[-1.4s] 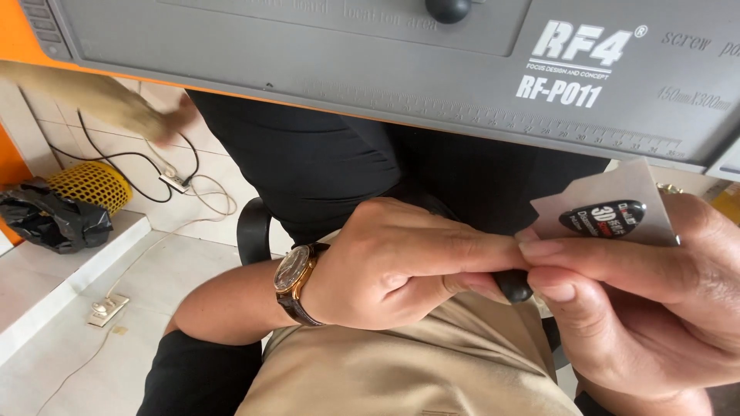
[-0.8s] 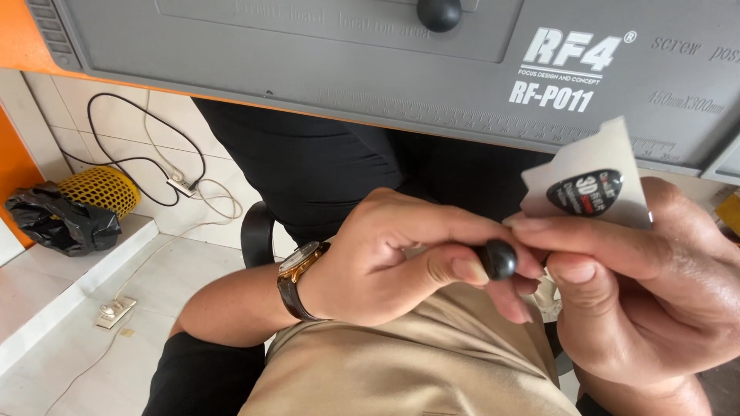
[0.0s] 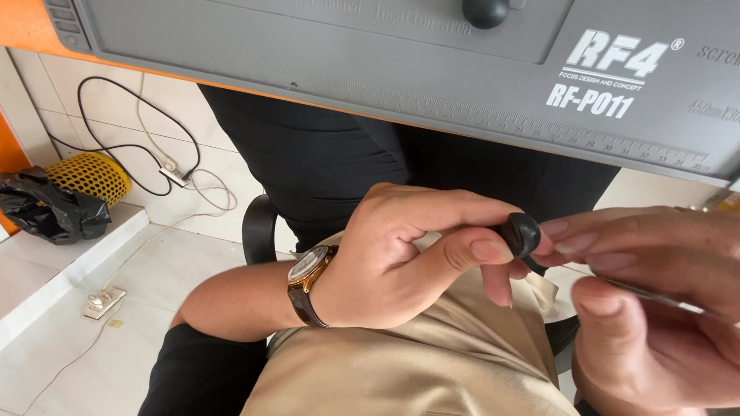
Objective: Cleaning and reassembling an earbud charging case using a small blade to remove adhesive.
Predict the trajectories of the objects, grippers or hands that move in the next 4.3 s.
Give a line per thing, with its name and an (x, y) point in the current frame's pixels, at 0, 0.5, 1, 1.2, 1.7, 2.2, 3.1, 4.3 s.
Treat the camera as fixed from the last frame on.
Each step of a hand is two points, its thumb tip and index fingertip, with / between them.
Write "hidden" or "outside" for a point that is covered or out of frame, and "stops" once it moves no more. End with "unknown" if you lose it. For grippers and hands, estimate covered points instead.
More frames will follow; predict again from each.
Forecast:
black earbud: (520, 235) (524, 249) (522, 238) (516, 200) (496, 156) (496, 153) (496, 150) (487, 150)
thin metal pry blade with black sticker: (642, 292) (616, 312) (591, 294) (573, 246) (544, 196) (542, 192) (545, 189) (536, 188)
left hand: (496, 245)/(530, 232) (496, 256)/(532, 242) (496, 247)/(526, 228) (495, 209)/(515, 204) (483, 166)/(475, 208) (476, 160)/(470, 202) (470, 161)/(444, 202) (467, 159)/(438, 207)
right hand: (595, 269)/(568, 258) (565, 294)/(533, 275) (552, 280)/(531, 245) (541, 233)/(523, 223) (534, 184)/(544, 179) (535, 184)/(542, 177) (538, 177)/(553, 180) (525, 176)/(547, 183)

